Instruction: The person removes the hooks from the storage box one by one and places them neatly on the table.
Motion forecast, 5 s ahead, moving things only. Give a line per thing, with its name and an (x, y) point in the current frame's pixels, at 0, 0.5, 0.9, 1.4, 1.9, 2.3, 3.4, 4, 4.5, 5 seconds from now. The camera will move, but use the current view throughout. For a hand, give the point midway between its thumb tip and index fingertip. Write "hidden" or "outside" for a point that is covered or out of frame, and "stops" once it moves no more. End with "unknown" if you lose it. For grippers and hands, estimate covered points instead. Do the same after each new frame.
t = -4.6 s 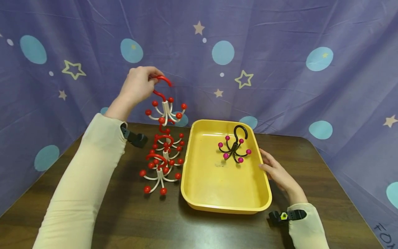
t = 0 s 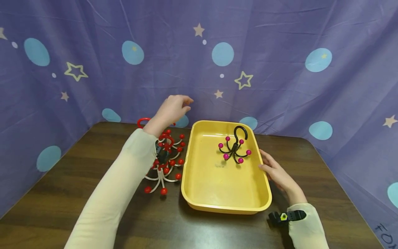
black hook with pink ball tips: (236, 146) (236, 146) (236, 146) (236, 146) (236, 146) (234, 147) (231, 145) (223, 139) (214, 130) (204, 120)
left hand: (188, 105) (208, 112) (224, 119) (239, 127) (241, 131) (240, 134) (233, 129) (224, 119) (214, 108) (201, 95)

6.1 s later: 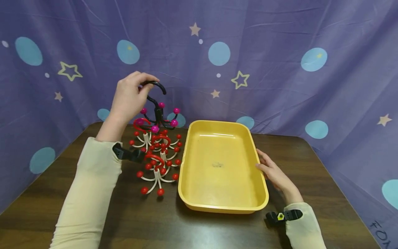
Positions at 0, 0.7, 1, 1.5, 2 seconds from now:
black hook with pink ball tips: (159, 112) (136, 121) (132, 127) (129, 138) (132, 149)
left hand: (151, 82) (125, 92) (120, 100) (117, 116) (122, 129)

